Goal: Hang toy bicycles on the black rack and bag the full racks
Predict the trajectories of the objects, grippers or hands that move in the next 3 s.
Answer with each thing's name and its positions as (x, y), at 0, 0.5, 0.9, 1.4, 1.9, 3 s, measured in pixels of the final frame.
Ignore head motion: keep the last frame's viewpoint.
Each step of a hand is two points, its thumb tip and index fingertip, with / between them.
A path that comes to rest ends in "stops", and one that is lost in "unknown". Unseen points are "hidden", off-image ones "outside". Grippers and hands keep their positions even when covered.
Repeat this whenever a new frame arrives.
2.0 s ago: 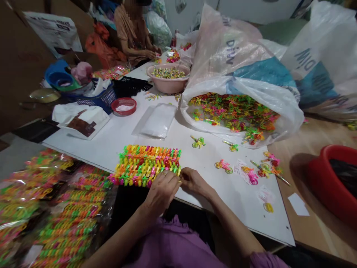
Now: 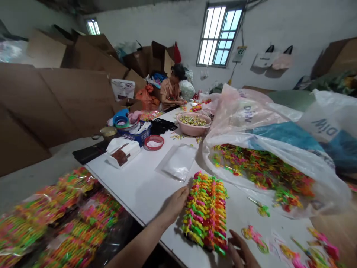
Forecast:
clear plastic bag: (178, 161) (180, 162) (181, 166) (184, 175) (170, 186) (213, 149)
left hand: (189, 190)/(192, 193) (179, 156)/(177, 154) unknown

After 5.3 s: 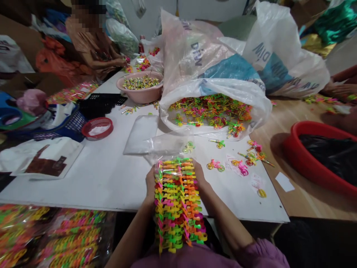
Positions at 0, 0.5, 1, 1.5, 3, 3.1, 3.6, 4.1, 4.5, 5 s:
black rack full of colorful toy bicycles: (178, 203) (186, 218) (191, 215) (202, 214) (190, 217) (191, 216) (187, 212) (183, 221) (176, 225) outside
clear plastic bag: (170, 153) (177, 161) (180, 163) (181, 163) (177, 164) (177, 163) (181, 172) (182, 204) (180, 201) (171, 161)
small white paper label: hidden hidden hidden (236, 164) (183, 206) (180, 207) (180, 207) (178, 219) (175, 208) (125, 237)
right hand: (184, 167)/(184, 166) (196, 179)/(195, 181) (204, 173)/(202, 172) (238, 169)/(236, 168) (188, 191)/(187, 177) (181, 180)/(177, 169) (210, 185)/(206, 183) (209, 243)/(213, 244) (209, 226)/(214, 229) (236, 81)/(243, 91)

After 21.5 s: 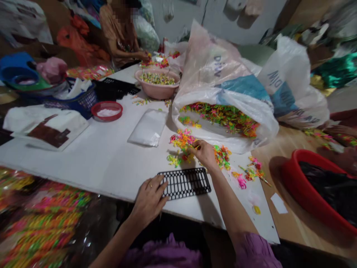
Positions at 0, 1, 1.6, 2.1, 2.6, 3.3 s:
black slotted plastic rack: (184, 183) (164, 184) (162, 181) (173, 180) (187, 175) (184, 176)
orange and pink toy bicycle: (189, 147) hidden (160, 165) stops
green and yellow toy bicycle: (174, 159) (174, 159) (174, 159) (170, 158) (170, 174) (164, 178)
left hand: (166, 195)/(169, 184) (159, 208)/(157, 199) (159, 203)/(159, 192) (159, 193)/(159, 184) (174, 187)/(174, 180) (159, 193)/(161, 179)

